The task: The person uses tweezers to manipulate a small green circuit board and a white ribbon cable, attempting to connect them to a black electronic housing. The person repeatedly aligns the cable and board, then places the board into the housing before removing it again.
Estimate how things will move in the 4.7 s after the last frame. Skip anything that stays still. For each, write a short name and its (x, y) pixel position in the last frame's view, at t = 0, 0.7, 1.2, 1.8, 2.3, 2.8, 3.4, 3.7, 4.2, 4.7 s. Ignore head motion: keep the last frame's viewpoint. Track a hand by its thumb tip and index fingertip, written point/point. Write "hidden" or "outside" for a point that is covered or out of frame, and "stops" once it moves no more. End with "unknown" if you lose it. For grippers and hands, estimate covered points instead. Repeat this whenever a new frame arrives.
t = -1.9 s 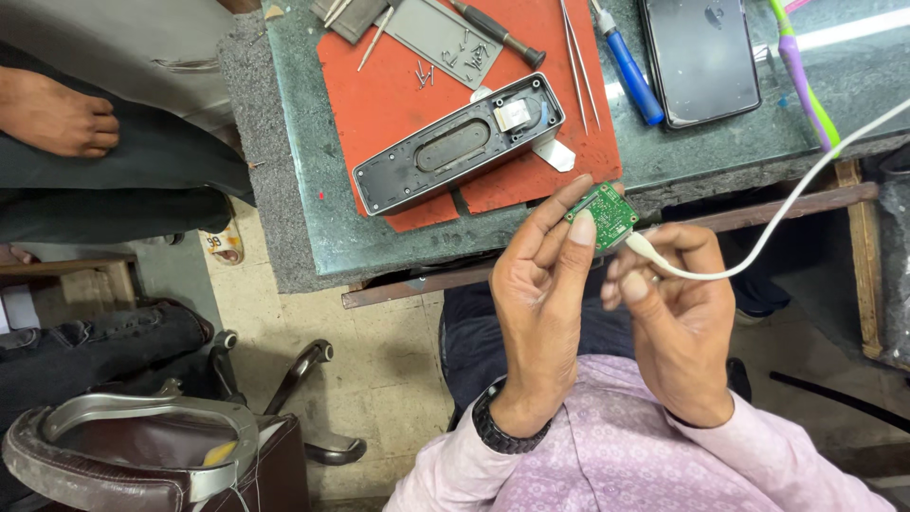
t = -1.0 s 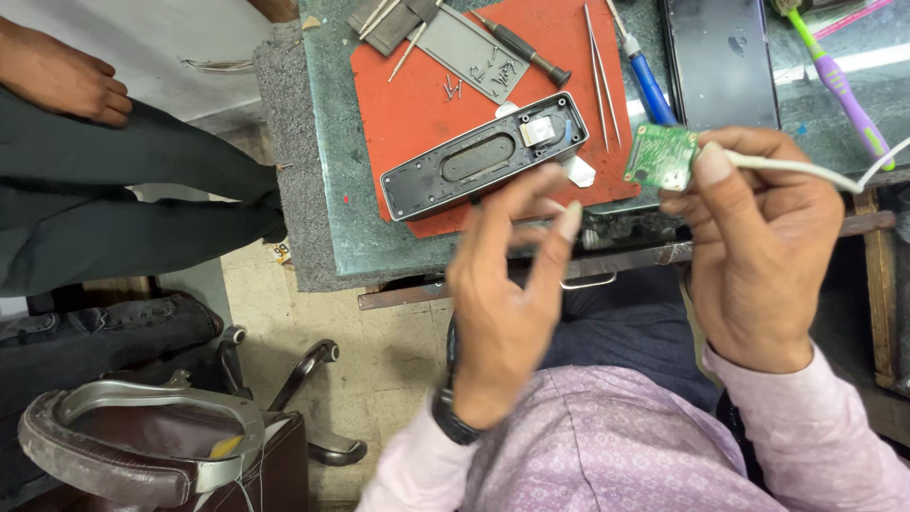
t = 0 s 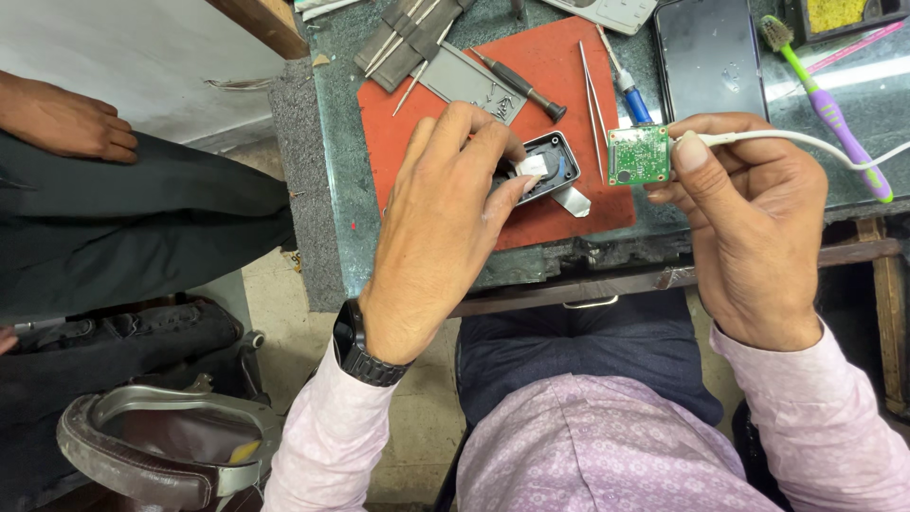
small green circuit board: (638, 155) (597, 149) (582, 159) stops
white USB cable: (803, 138) (764, 113) (740, 115) (731, 111) stops
white ribbon cable: (532, 166) (543, 164) (548, 170) (556, 174) (559, 171) stops
left hand: (533, 182)/(513, 156) (552, 187)/(547, 124) (535, 189)/(529, 112) (543, 186)/(517, 100) (548, 190)/(502, 110) (546, 188)/(487, 112) (547, 188)/(489, 109) (548, 189)/(491, 109) (549, 191)/(495, 114) (544, 201)/(495, 124)
right hand: (688, 146)/(675, 143) (644, 135)/(628, 125) (622, 146)/(612, 133) stops

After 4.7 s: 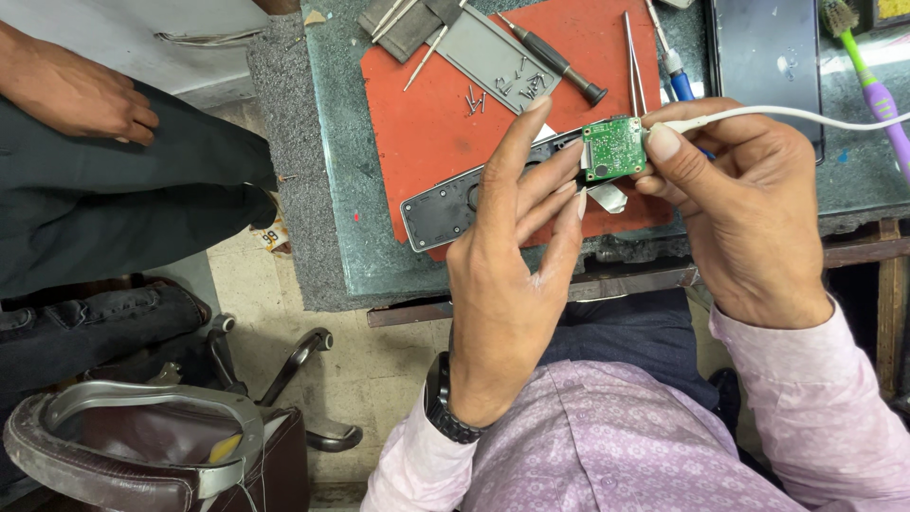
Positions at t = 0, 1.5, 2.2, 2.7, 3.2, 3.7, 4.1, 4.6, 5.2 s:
white USB cable: (793, 111) (780, 127) (779, 130) (774, 134) (771, 135) (774, 148) stops
left hand: (576, 203)/(531, 113) (560, 164)/(499, 65) (560, 166)/(490, 66) (566, 165)/(490, 68) (563, 164)/(491, 72) (568, 166)/(492, 64) (571, 161)/(492, 56) (568, 161)/(490, 71) (570, 160)/(495, 70)
right hand: (660, 139)/(648, 122) (644, 150)/(642, 127) (638, 158)/(641, 143) (638, 158)/(651, 129) (639, 155)/(650, 129) (641, 156)/(657, 136) stops

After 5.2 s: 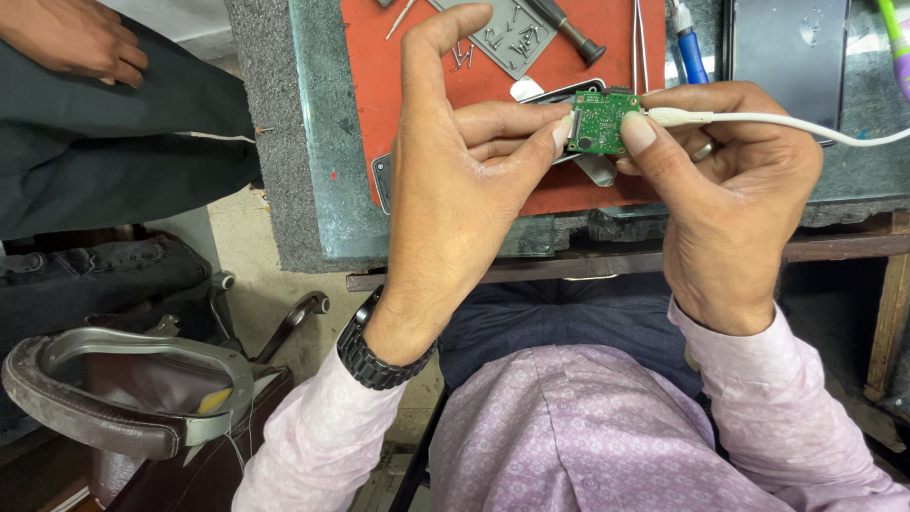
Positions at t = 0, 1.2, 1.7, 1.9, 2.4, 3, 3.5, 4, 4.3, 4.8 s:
small green circuit board: (604, 122) (605, 123) (604, 125) (603, 124) (602, 119) (597, 113) (583, 112) (588, 119) stops
white USB cable: (786, 121) (806, 129) (803, 134) (804, 134) (809, 130) (806, 126) (788, 172) (835, 287) stops
black electronic housing: (547, 152) (547, 152) (547, 152) (547, 152) (547, 152) (547, 152) (492, 159) (484, 159) (482, 155) (491, 154)
left hand: (559, 123)/(481, 18) (564, 129)/(507, 14) (563, 130)/(516, 24) (561, 129)/(523, 23) (555, 122)/outside (520, 127)/(506, 41) (565, 188)/(550, 33) (465, 203)/(405, 113) (456, 215)/(417, 131) (479, 126)/(467, 117)
right hand: (637, 123)/(656, 102) (639, 122)/(657, 101) (636, 123)/(654, 102) (637, 123)/(655, 102) (638, 122)/(656, 101) (647, 105)/(642, 90) (663, 92)/(635, 83) (664, 196)/(677, 209) (663, 204)/(675, 215) (623, 183)/(671, 132)

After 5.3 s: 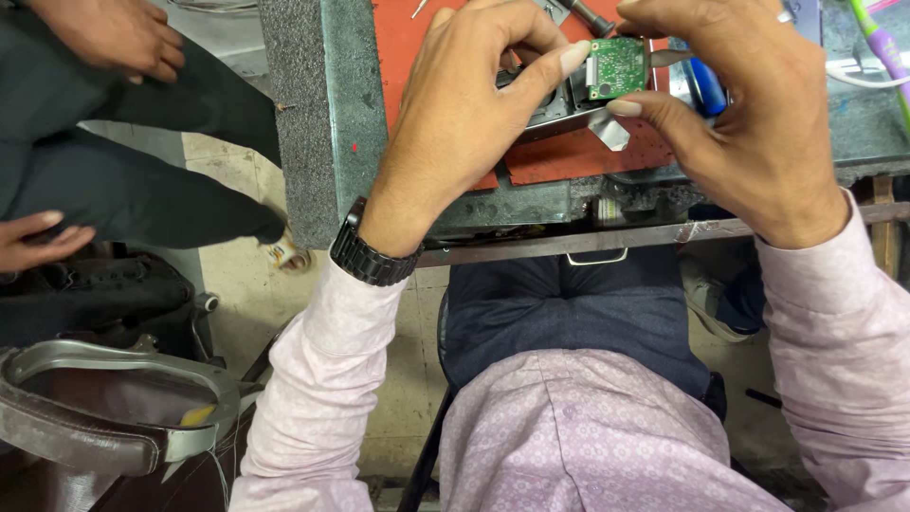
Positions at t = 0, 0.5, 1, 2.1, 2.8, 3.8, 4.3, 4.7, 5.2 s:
small green circuit board: (617, 67) (635, 55) (638, 54) (651, 96) (648, 99) (667, 121) (674, 132) stops
white USB cable: (850, 78) (672, 25) (680, 12) (905, 4) (900, 2) outside outside outside outside
white ribbon cable: (590, 70) (588, 76) (588, 92) stops
black electronic housing: (547, 102) (540, 107) (533, 101) (514, 127) stops
left hand: (579, 57)/(555, 63) (576, 49)/(566, 49) (560, 50)/(552, 43) (624, 91)/(615, 65) (632, 108)/(627, 61) (629, 127)/(641, 108) (636, 143)/(644, 130) (635, 149)/(645, 132) (632, 152)/(638, 139)
right hand: (630, 111)/(644, 32) (638, 99)/(657, 19) (640, 95)/(666, 12) (634, 131)/(689, 75) (632, 126)/(662, 73) (672, 141)/(696, 88) (681, 151)/(691, 81) (680, 153)/(686, 100) (678, 150)/(682, 108)

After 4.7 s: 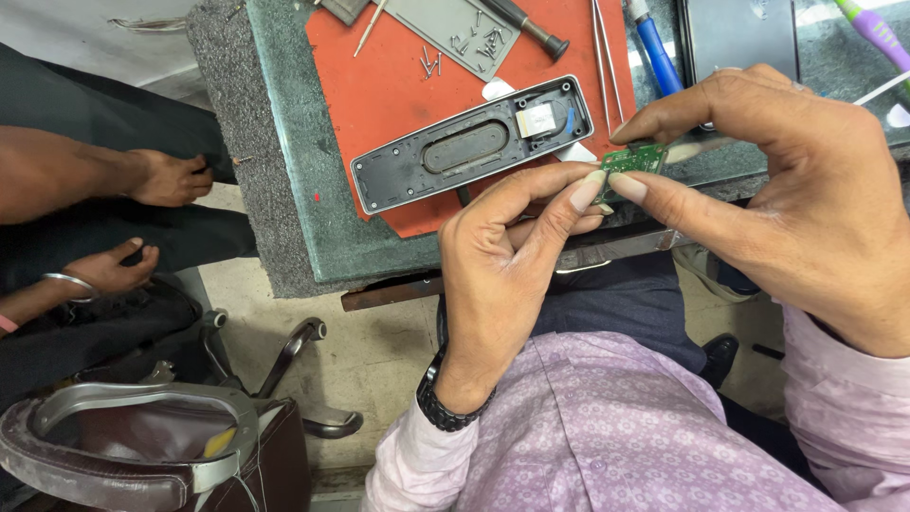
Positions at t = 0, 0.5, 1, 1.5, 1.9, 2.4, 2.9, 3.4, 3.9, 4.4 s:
small green circuit board: (631, 165) (629, 164) (624, 164) (623, 166) (627, 170) (618, 178) (583, 118) (610, 108) (656, 99) (671, 110)
white USB cable: (880, 88) (883, 86) (870, 93) (869, 99) (880, 97) (854, 122) (644, 101) (680, 98) (747, 112) (750, 120)
white ribbon cable: (536, 119) (536, 119) (536, 119) (536, 119) (536, 119) (536, 119) (536, 119) (539, 126) (553, 128) (557, 135)
black electronic housing: (472, 145) (472, 145) (472, 145) (472, 145) (472, 145) (472, 145) (473, 148) (512, 140) (536, 139) (519, 161)
left hand: (583, 191)/(595, 166) (581, 192)/(590, 172) (587, 198)/(581, 161) (591, 201)/(583, 157) (577, 197)/(584, 170) (565, 193)/(577, 161) (504, 175)/(486, 116) (524, 153)/(514, 117) (518, 156)/(547, 124) (551, 131)/(530, 110)
right hand: (631, 194)/(632, 136) (628, 193)/(629, 143) (617, 187)/(617, 138) (616, 189)/(618, 143) (634, 180)/(622, 127) (625, 227)/(597, 125) (592, 148)/(583, 68) (619, 152)/(622, 66) (656, 152)/(668, 59) (668, 160)/(679, 74)

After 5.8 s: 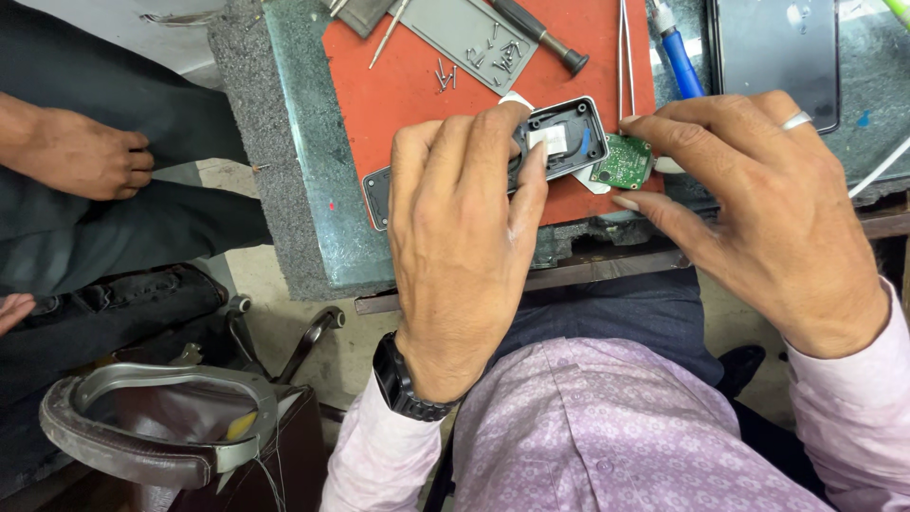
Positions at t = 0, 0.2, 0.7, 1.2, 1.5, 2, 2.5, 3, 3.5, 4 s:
white USB cable: (877, 171) (848, 198) stops
black electronic housing: (512, 156) (499, 157) (479, 160) (482, 164) (477, 165) (481, 160) (482, 161) (480, 155) (486, 148) (498, 144)
metal tweezers: (626, 60) (626, 60) (626, 60) (626, 60) (626, 60) (626, 60) (626, 60) (626, 60) (626, 60) (594, 18)
left hand: (540, 158)/(518, 119) (523, 157)/(508, 107) (512, 144)/(466, 84) (541, 136)/(482, 72) (514, 132)/(465, 55) (525, 131)/(453, 33) (518, 129)/(453, 59) (509, 138)/(462, 68) (524, 142)/(480, 83) (532, 179)/(488, 90)
right hand: (624, 199)/(636, 127) (637, 181)/(654, 112) (551, 151)/(562, 95) (565, 143)/(568, 89) (556, 140)/(565, 90) (553, 150)/(568, 89) (545, 157)/(559, 96) (612, 93)/(596, 73) (634, 53)/(664, 48) (656, 23)/(652, 30)

